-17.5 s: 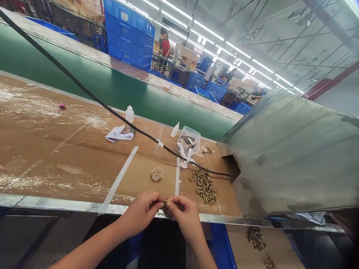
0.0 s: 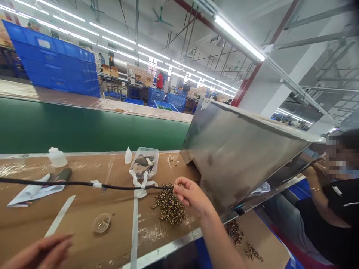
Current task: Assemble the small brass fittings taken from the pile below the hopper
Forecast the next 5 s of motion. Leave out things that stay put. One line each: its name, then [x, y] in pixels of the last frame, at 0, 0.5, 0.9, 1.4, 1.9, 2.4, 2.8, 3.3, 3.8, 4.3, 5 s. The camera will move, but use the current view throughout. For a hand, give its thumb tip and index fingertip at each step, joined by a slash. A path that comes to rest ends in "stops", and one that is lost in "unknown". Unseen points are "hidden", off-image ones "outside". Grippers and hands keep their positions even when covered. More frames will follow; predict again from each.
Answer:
handful of brass fittings: [177, 187] outside outside outside outside outside outside outside outside outside outside
right hand: [173, 187]/[175, 187] outside outside outside [134, 265]/outside outside/[128, 257] outside/[129, 257] outside/[126, 264] outside/[126, 264] outside outside/[137, 268]

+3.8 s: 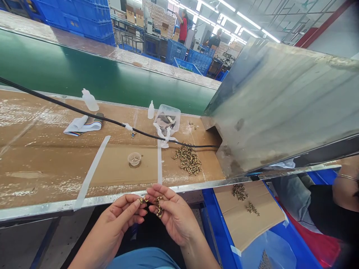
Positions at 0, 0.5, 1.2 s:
right hand: [159, 202]/[156, 186] [158, 202]/[155, 190] [164, 194]/[163, 191]

